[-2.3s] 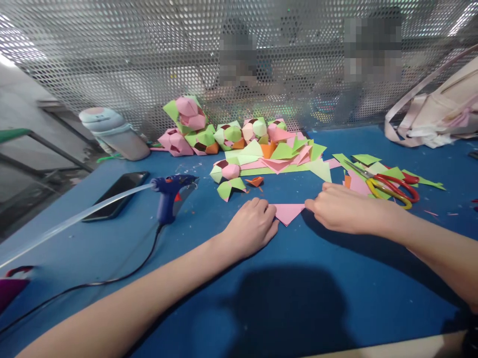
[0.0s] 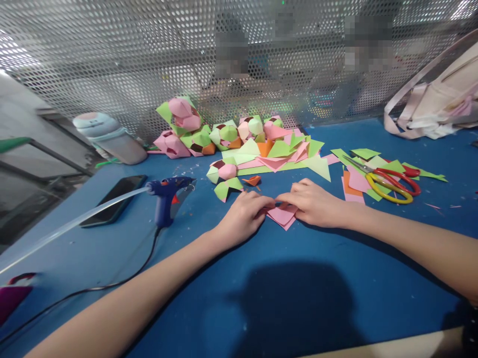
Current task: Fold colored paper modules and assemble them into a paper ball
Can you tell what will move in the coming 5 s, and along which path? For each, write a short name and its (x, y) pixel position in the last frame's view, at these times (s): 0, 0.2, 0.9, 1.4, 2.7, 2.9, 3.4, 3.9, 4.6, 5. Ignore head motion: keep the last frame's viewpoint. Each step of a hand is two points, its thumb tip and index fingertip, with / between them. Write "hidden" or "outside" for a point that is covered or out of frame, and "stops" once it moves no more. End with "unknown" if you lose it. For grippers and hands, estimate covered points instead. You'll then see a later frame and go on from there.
pink origami paper square: (282, 216) (284, 215) (284, 217) (281, 209) (276, 207) (276, 208) (276, 209) (277, 210) (279, 213) (273, 203)
left hand: (265, 209)/(275, 206) (266, 209)/(273, 207) (270, 212)/(281, 211) (267, 206)/(274, 197) (272, 208)/(275, 195) (271, 209)/(275, 196) (271, 210)/(276, 197) (270, 209)/(273, 196) (272, 202)/(276, 197) (269, 201)/(267, 197)
right hand: (294, 208)/(278, 204) (299, 204)/(288, 204) (293, 207)/(280, 204) (293, 202)/(289, 204) (282, 200)/(285, 205) (281, 200)/(285, 206) (280, 200)/(284, 205) (285, 199)/(285, 205) (285, 200)/(283, 210) (286, 197)/(288, 203)

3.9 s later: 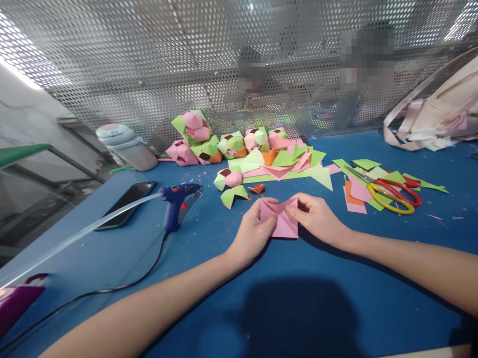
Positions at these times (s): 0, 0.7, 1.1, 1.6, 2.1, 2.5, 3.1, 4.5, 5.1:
left hand: (274, 216)/(277, 204) (276, 210)/(280, 205) (273, 209)/(272, 204) (282, 212)/(278, 208) (276, 210)/(272, 204) (275, 208)/(277, 206) (279, 210)/(283, 212) (282, 213)/(283, 220) (280, 214)/(284, 218)
right hand: (288, 207)/(288, 212) (288, 208)/(287, 218) (290, 205)/(292, 211) (293, 204)/(280, 201) (290, 205)/(289, 196) (290, 205)/(289, 196) (288, 207)/(287, 208) (287, 214)/(285, 219) (292, 216)/(280, 219)

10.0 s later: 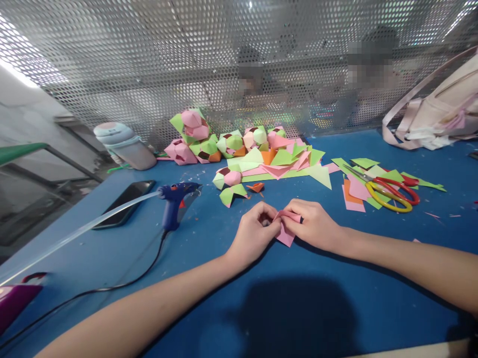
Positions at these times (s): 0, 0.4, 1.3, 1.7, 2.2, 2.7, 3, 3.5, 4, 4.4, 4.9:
pink origami paper square: (286, 229) (282, 220) (283, 224) (282, 222) (281, 222) (282, 221) (281, 222) (282, 223) (283, 224) stops
right hand: (286, 217)/(289, 224) (287, 210)/(287, 211) (287, 209)/(285, 214) (286, 211)/(288, 211) (292, 207)/(284, 213) (285, 212)/(287, 211) (290, 214)/(287, 218) (283, 212)/(279, 213) (284, 213)/(278, 212) (285, 211)/(286, 219) (286, 210)/(290, 220)

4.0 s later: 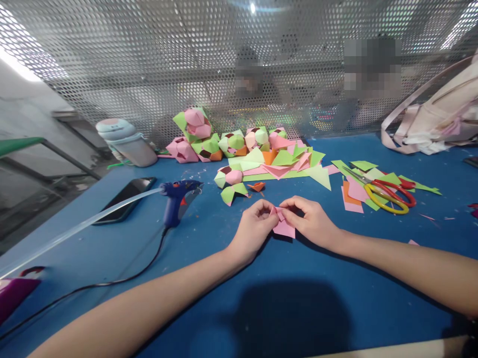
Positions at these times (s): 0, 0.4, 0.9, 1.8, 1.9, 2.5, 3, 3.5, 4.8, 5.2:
pink origami paper square: (283, 223) (284, 221) (287, 222) (288, 232) (288, 233) (288, 228) (289, 227) (289, 230) (285, 219) (288, 223)
left hand: (281, 215)/(277, 215) (280, 214)/(276, 213) (285, 216)/(279, 212) (287, 218)/(284, 223) (287, 219)/(283, 225) (286, 215)/(283, 220) (283, 213)/(285, 221) (283, 215)/(286, 222) (279, 209)/(281, 211) (281, 215)/(279, 219)
right hand: (284, 212)/(279, 211) (285, 210)/(286, 218) (287, 209)/(291, 219) (285, 211)/(284, 218) stops

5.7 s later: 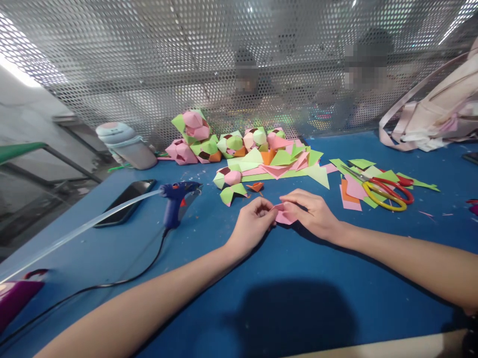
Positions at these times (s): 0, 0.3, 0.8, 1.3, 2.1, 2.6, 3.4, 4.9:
right hand: (287, 206)/(280, 204) (288, 206)/(284, 198) (287, 209)/(285, 199) (286, 209)/(287, 206) (283, 211)/(279, 207) (285, 207)/(282, 209) stops

